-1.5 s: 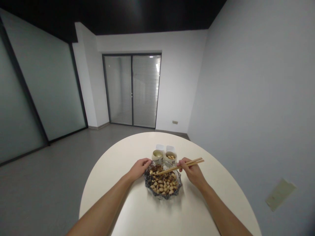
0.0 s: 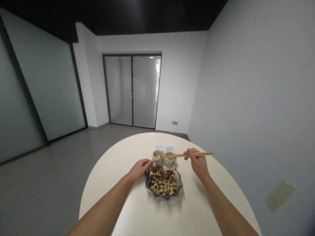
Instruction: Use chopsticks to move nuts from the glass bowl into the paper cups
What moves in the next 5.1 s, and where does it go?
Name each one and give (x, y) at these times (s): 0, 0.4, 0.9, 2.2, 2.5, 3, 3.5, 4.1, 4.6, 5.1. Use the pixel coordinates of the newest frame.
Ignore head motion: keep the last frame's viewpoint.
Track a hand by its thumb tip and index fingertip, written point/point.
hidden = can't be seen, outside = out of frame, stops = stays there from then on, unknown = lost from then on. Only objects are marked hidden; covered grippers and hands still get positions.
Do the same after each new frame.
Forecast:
pair of wooden chopsticks: (186, 155) (183, 144) (178, 144) (185, 154) (179, 153) (174, 149) (170, 144) stops
right hand: (188, 148)/(184, 155) (185, 138)/(181, 143) (179, 138)/(176, 144) (184, 148)/(181, 155) (178, 147)/(177, 155) (169, 148)/(169, 150) (166, 142)/(167, 144) (165, 143)/(166, 144) stops

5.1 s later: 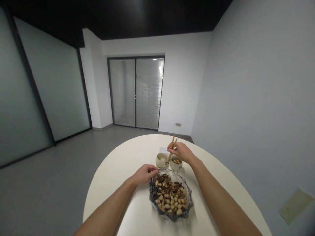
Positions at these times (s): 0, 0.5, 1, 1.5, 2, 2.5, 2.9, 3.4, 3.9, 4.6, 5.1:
pair of wooden chopsticks: (172, 150) (173, 149) (176, 142) (179, 144) (192, 159) (188, 161) (189, 162) (184, 172) (184, 172) (194, 166) (201, 163)
small dark nut: hidden hidden hidden hidden hidden hidden hidden hidden hidden (166, 164) (173, 155)
right hand: (168, 150)/(168, 150) (170, 148)/(169, 148) (171, 141)/(170, 142) (175, 143)/(174, 143) (189, 155)/(189, 155) (186, 157)/(185, 158) (189, 157)/(187, 158) (181, 170)/(180, 169) (181, 170)/(180, 169) (192, 163)/(191, 162) (197, 160)/(196, 159)

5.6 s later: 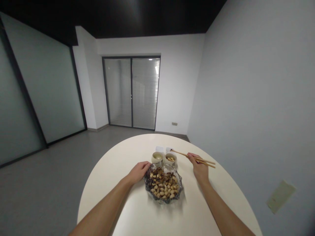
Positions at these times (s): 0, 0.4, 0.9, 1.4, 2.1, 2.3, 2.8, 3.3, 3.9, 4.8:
pair of wooden chopsticks: (193, 157) (193, 157) (194, 158) (181, 166) (180, 166) (180, 166) (180, 166) (186, 163) (193, 159) (191, 159)
small dark nut: hidden hidden hidden hidden hidden hidden hidden (160, 161) (170, 151) (171, 150)
right hand: (189, 154)/(188, 154) (189, 154)/(188, 155) (190, 154)/(189, 154) (176, 165)/(176, 165) (176, 164)/(176, 165) (176, 165)/(175, 165) (176, 165)/(175, 165) (180, 160)/(180, 160) (188, 156)/(187, 155) (186, 156)/(185, 156)

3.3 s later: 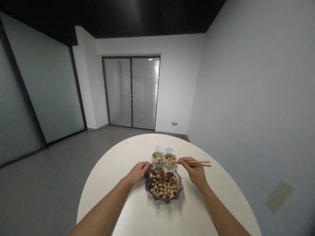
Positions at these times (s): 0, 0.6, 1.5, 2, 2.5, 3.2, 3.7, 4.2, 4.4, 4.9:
pair of wooden chopsticks: (185, 163) (192, 159) (191, 159) (191, 159) (187, 163) (180, 166) (178, 167) (178, 168) (178, 168) (178, 171)
small dark nut: (159, 161) (169, 151) (170, 150) hidden hidden hidden hidden hidden hidden hidden
right hand: (180, 160)/(179, 160) (187, 156)/(186, 155) (185, 156)/(184, 156) (185, 156)/(184, 156) (182, 160)/(182, 160) (176, 164)/(175, 164) (174, 166)/(174, 166) (174, 167)/(173, 166) (173, 167)/(173, 167) (174, 168)/(173, 171)

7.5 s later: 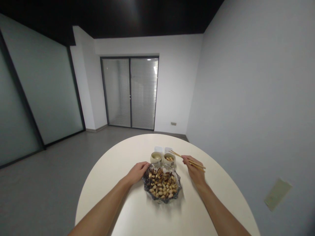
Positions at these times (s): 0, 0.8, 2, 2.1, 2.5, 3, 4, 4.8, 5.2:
pair of wooden chopsticks: (188, 160) (186, 167) (187, 166) (188, 165) (192, 162) (195, 160) (184, 165) (174, 169) (174, 168)
small pale nut: hidden hidden (163, 174) (163, 173) (164, 162) (168, 157) hidden hidden hidden
right hand: (184, 157)/(181, 158) (188, 157)/(182, 167) (187, 156)/(181, 166) (188, 156)/(182, 165) (195, 154)/(187, 161) (195, 153)/(188, 158) (184, 159)/(178, 166) (173, 161)/(169, 168) (173, 160)/(169, 167)

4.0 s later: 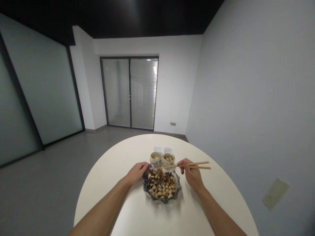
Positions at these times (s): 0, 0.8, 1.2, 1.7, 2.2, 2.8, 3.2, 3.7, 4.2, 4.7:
pair of wooden chopsticks: (183, 166) (173, 169) (173, 169) (178, 165) (186, 161) (193, 160) (192, 160) (191, 160) (190, 161) (176, 171)
small pale nut: hidden (149, 175) (149, 174) (155, 170) (158, 163) (169, 157) hidden hidden hidden hidden
right hand: (183, 159)/(178, 166) (173, 161)/(169, 169) (173, 160)/(169, 168) (177, 159)/(173, 166) (187, 155)/(181, 160) (193, 153)/(187, 157) (191, 153)/(186, 158) (190, 154)/(185, 159) (190, 154)/(183, 159) (176, 163)/(172, 172)

